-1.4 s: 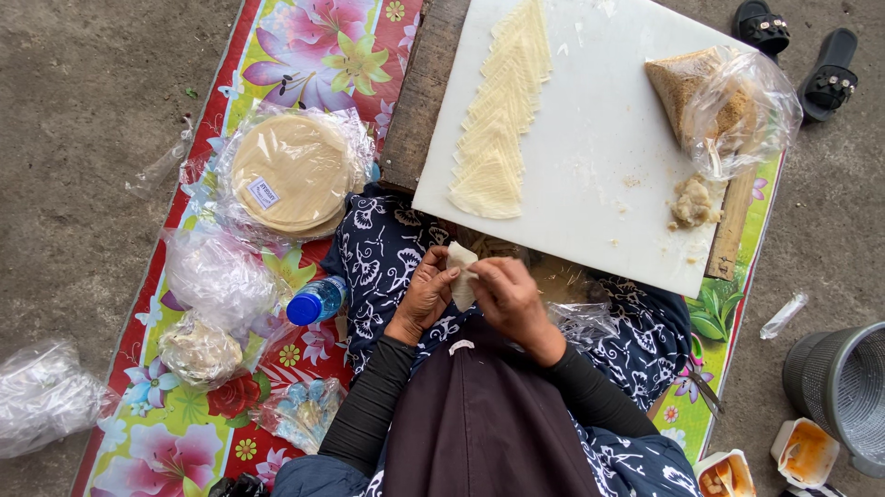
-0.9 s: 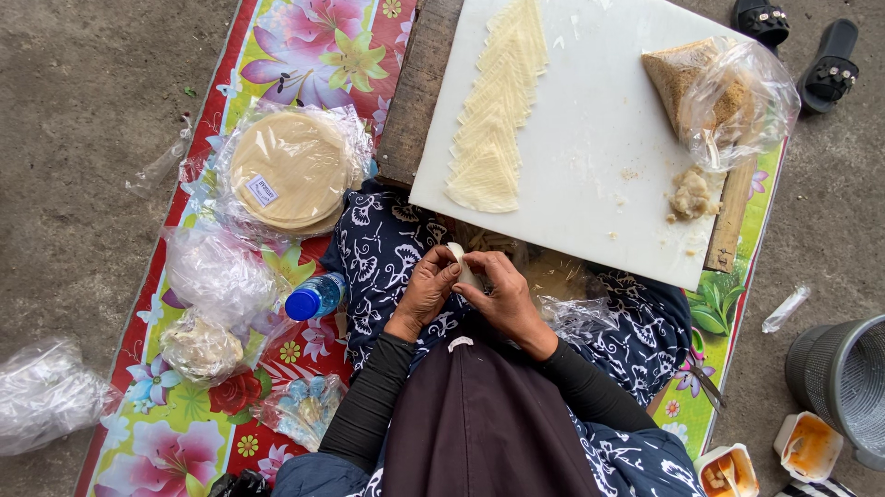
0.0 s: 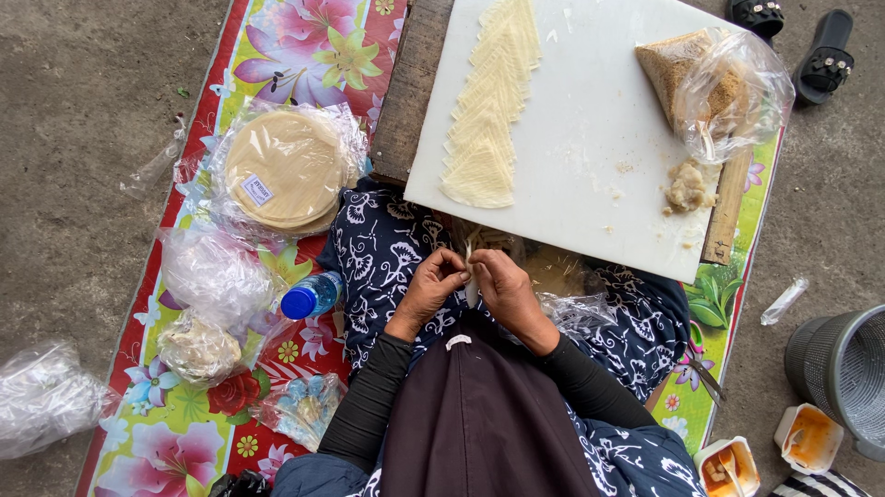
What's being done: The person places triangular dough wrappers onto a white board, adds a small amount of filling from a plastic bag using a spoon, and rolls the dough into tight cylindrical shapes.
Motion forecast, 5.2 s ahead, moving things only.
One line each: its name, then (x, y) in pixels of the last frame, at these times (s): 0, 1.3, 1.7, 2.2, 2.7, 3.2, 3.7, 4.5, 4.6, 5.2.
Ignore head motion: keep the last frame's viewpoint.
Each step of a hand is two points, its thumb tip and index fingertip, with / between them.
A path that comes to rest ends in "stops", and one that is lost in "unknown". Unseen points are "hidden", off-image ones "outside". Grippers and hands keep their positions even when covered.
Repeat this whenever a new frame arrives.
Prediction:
triangular dough wrapper: (472, 276) (481, 282) (509, 245) (540, 172) (475, 183) (475, 180) (483, 187) (483, 187) (483, 187) hidden
triangular dough wrapper: (467, 269) (460, 265) (459, 266) (461, 265) (463, 265) (464, 265) (466, 271) (494, 254) (494, 238) (479, 204)
left hand: (468, 274)/(462, 267) (451, 255)/(460, 245) (451, 259)/(456, 252) (453, 258)/(458, 252) (454, 259)/(458, 252) (456, 258)/(459, 251) (464, 266)/(466, 260) (480, 264)/(488, 249) (485, 255)/(491, 242) (466, 214)/(470, 202)
right hand: (477, 266)/(473, 256) (498, 276)/(500, 272) (530, 237)/(524, 226) (530, 171)/(538, 158) (483, 203)/(477, 184) (475, 205)/(471, 186) (510, 244)/(511, 226) (527, 260)/(510, 252) (534, 242)/(513, 233) (495, 209)/(494, 200)

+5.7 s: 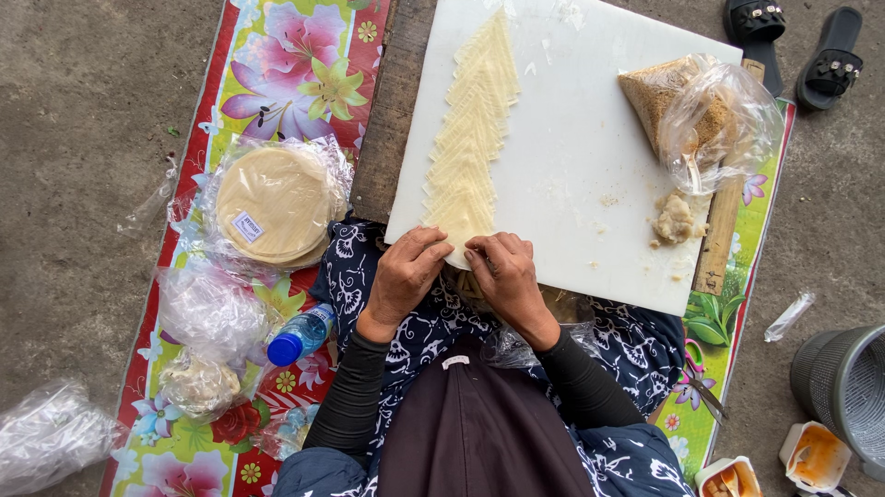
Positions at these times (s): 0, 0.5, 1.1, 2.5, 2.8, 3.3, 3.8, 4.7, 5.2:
left hand: (444, 256)/(448, 243) (460, 271)/(448, 248) (447, 188)/(439, 160) (444, 187)/(439, 159) stops
right hand: (469, 254)/(469, 246) (470, 252)/(472, 244) (471, 252)/(472, 245) (677, 273)/(655, 244) (687, 276)/(667, 252) (692, 275)/(684, 243) (696, 275)/(675, 254) (550, 282)/(529, 252) (489, 243)/(472, 213)

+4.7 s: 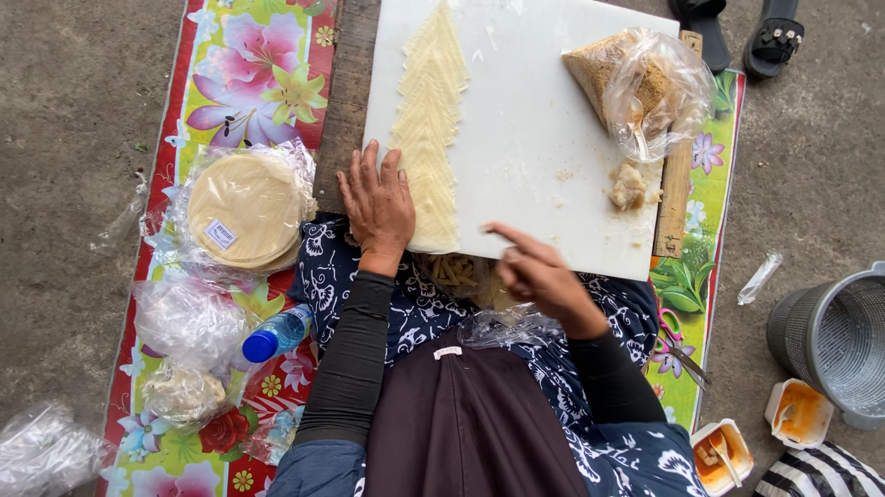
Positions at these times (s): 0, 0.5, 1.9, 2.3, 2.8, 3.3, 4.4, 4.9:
left hand: (403, 175)/(394, 148) (402, 179)/(398, 152) (410, 178)/(403, 150) (411, 184)/(402, 147) (413, 180)/(402, 147) (407, 175)/(403, 147) (408, 170)/(402, 152) (419, 119)/(413, 92)
right hand: (512, 254)/(490, 228) (452, 224)/(435, 198) (468, 191)/(438, 163) (468, 203)/(417, 195) (460, 194)/(419, 180) (462, 169)/(422, 152) (465, 161)/(428, 140) (464, 161)/(432, 137)

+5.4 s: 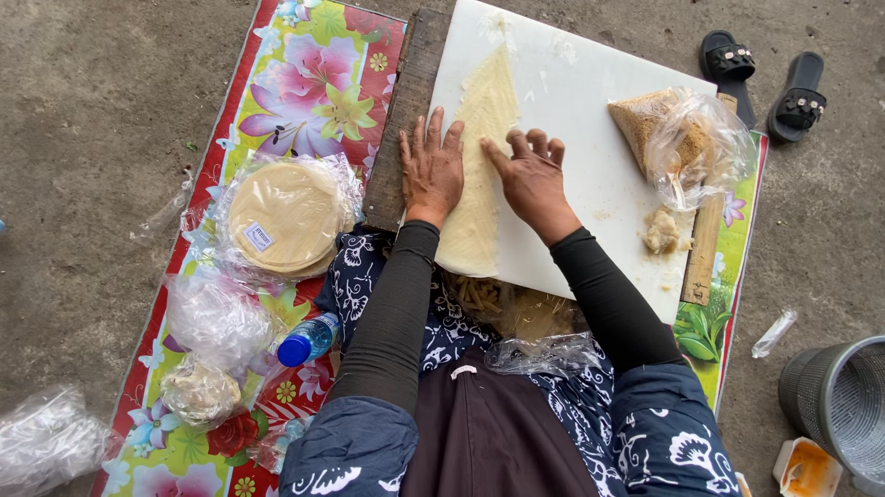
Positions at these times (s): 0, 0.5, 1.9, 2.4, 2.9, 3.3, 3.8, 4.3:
right hand: (517, 163)/(487, 141) (484, 179)/(473, 144) (511, 143)/(486, 128) (521, 134)/(493, 115) (508, 150)/(473, 151) (513, 122)/(480, 122) (514, 104)/(482, 98) (500, 101)/(493, 83)

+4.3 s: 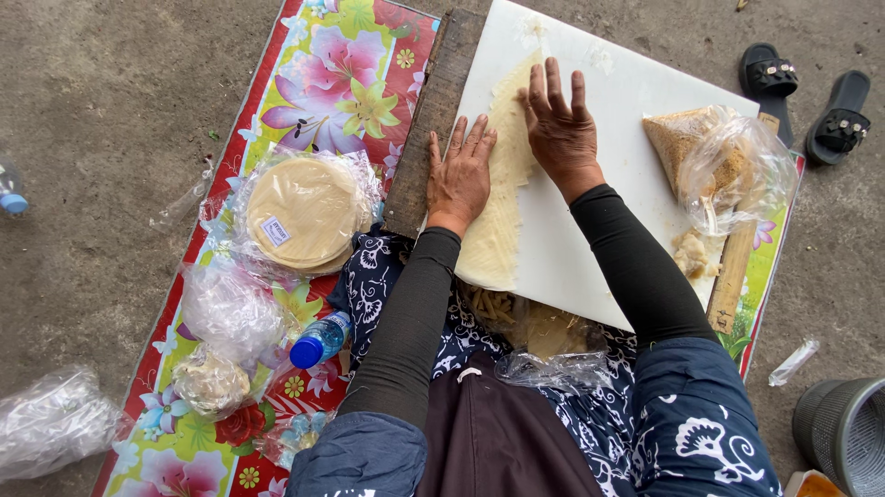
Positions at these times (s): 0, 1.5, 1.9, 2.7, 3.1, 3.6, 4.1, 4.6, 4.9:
left hand: (481, 157)/(492, 131) (481, 156)/(493, 129) (481, 157)/(493, 129) (480, 158)/(493, 129) (479, 157)/(491, 129) (479, 158)/(490, 130) (489, 152)/(488, 128) (486, 122)/(478, 110) (491, 111)/(479, 111)
right hand: (533, 104)/(527, 86) (535, 100)/(541, 93) (532, 113)/(524, 90) (534, 111)/(517, 91) (562, 94)/(540, 73) (568, 107)/(536, 68) (571, 140)/(579, 94) (565, 161)/(574, 126) (564, 160)/(572, 127)

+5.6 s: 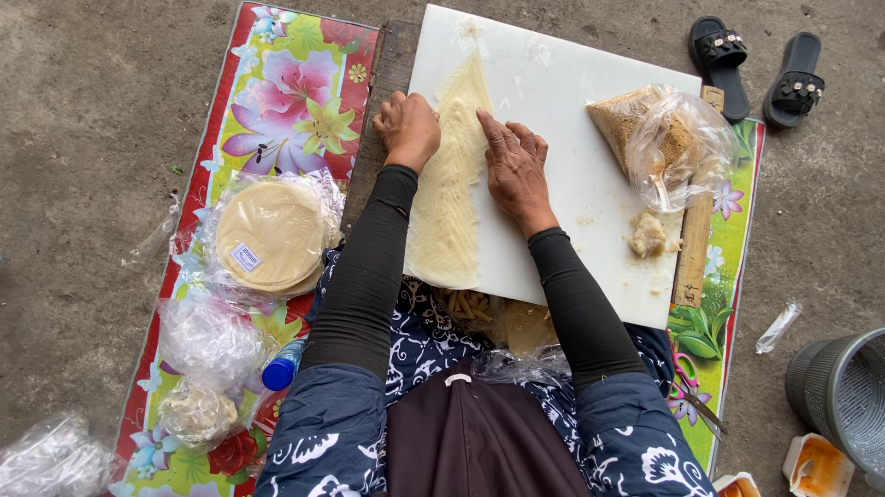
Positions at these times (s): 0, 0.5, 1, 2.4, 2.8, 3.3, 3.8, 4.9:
left hand: (434, 116)/(417, 109) (431, 114)/(420, 106) (435, 110)/(432, 96) (436, 112)/(433, 95) (442, 115)/(437, 97) (440, 119)/(443, 97) stops
right hand: (491, 152)/(482, 110) (494, 150)/(486, 109) (531, 158)/(521, 124) (645, 222)/(623, 215) (526, 131)/(504, 112) (499, 109)/(466, 87) (509, 87)/(472, 79) (507, 87)/(473, 91)

